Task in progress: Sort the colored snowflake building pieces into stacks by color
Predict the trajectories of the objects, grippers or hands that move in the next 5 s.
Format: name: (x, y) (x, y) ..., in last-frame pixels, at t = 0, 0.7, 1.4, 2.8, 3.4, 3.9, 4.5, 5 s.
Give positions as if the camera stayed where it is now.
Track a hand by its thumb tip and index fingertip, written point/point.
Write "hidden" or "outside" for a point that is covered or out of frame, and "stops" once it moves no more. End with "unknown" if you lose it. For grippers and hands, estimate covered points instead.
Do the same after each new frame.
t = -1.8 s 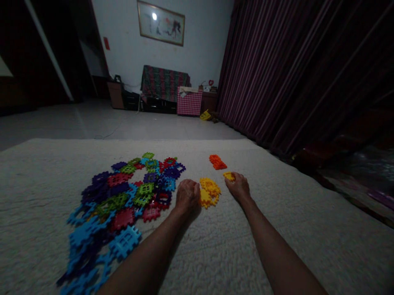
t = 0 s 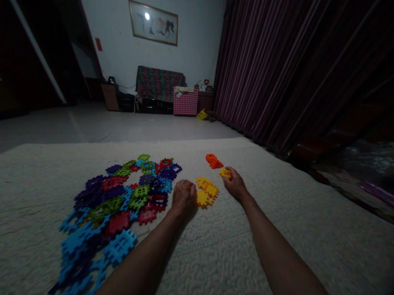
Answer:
yellow patterned snowflake piece: (211, 190) (211, 190) (212, 189) (212, 188) (217, 190) (226, 172) stops
right hand: (224, 176)/(224, 169) (222, 177)/(224, 170) (212, 193)/(209, 185) (210, 189)/(213, 185) (214, 191)/(218, 186) (225, 176)/(226, 169) (224, 175)/(227, 168) (221, 177)/(229, 169)

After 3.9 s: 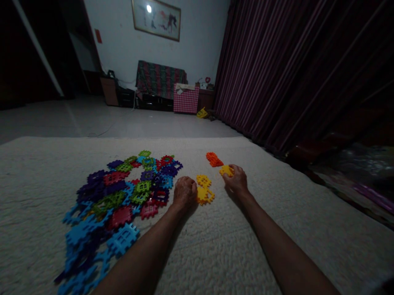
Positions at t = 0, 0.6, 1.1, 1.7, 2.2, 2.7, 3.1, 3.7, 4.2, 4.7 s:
solid yellow snowflake piece: hidden hidden hidden hidden (201, 192) (198, 192) (197, 194) (200, 195) (213, 191) (215, 193)
left hand: (192, 184)/(196, 188) (192, 184)/(196, 187) (192, 184)/(196, 187) (192, 185)/(195, 187) (189, 186)/(193, 183) (181, 201)/(184, 192) (184, 202)/(188, 195) (185, 202)/(189, 199) stops
right hand: (225, 175)/(226, 168) (224, 173)/(227, 167) (221, 175)/(229, 168) (224, 176)/(231, 168) (219, 183)/(224, 172) (198, 199)/(199, 186) (199, 199)/(198, 189) (201, 200)/(198, 189) (213, 195)/(213, 184) (217, 198)/(216, 187)

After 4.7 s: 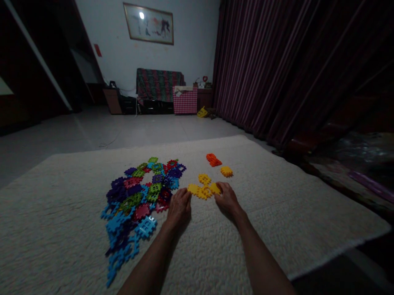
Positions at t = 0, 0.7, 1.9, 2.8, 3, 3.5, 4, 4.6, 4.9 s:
solid yellow snowflake piece: (215, 188) (229, 185) (231, 174) (230, 173) (230, 173) (230, 173) hidden hidden hidden
yellow round-hole snowflake piece: (205, 193) (205, 193) (205, 193) (205, 193) (205, 193) (207, 190) (234, 175) (232, 176) (231, 175)
right hand: (217, 193)/(215, 184) (228, 187)/(230, 176) (229, 178)/(234, 170) (228, 176)/(231, 169) (217, 179)/(214, 174) (208, 195)/(205, 184) (230, 177)/(237, 170) (229, 177)/(236, 169) (213, 180)/(213, 173)

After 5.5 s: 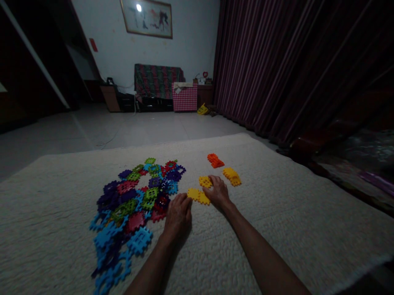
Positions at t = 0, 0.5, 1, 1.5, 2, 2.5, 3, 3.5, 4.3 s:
yellow lattice snowflake piece: (206, 182) (213, 179) (239, 181) (238, 182) (237, 183) (237, 183) (237, 183) (237, 183) hidden
solid yellow snowflake piece: (204, 198) (204, 198) (204, 198) (204, 198) (202, 198) (211, 198) (214, 193) (221, 188) (236, 187)
right hand: (206, 187)/(208, 177) (211, 184)/(213, 174) (236, 184)/(242, 177) (235, 183)/(239, 177) (203, 202)/(200, 197) (211, 202)/(208, 200) (213, 194)/(215, 183) (220, 191)/(222, 181) (227, 188)/(228, 179)

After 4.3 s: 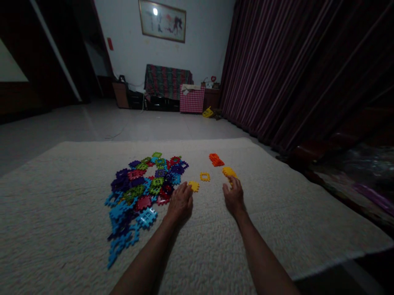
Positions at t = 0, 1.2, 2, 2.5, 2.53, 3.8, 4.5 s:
solid yellow snowflake piece: (195, 187) (201, 187) (238, 184) (234, 182) (235, 185) (235, 185) hidden
yellow square-frame snowflake piece: (205, 177) (205, 177) (205, 177) (205, 177) (205, 177) (210, 187) (236, 183)
left hand: (189, 197)/(191, 187) (183, 201)/(185, 197) stops
right hand: (225, 184)/(226, 176) (199, 190)/(203, 181) (235, 186)/(240, 179) (232, 185)/(232, 177) (229, 184)/(227, 177) (207, 185)/(214, 181) (234, 185)/(238, 177)

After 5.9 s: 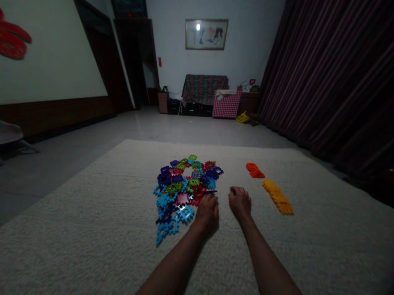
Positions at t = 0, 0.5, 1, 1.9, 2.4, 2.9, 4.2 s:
green snowflake piece: (193, 184) (193, 184) (193, 184) (193, 184) (193, 181) (193, 179) (193, 174)
left hand: (215, 205)/(220, 199) (211, 202)/(211, 189) (212, 201)/(217, 195) (204, 194)/(206, 183) (192, 186)/(196, 178) (188, 181)/(193, 177) (191, 180)/(193, 176)

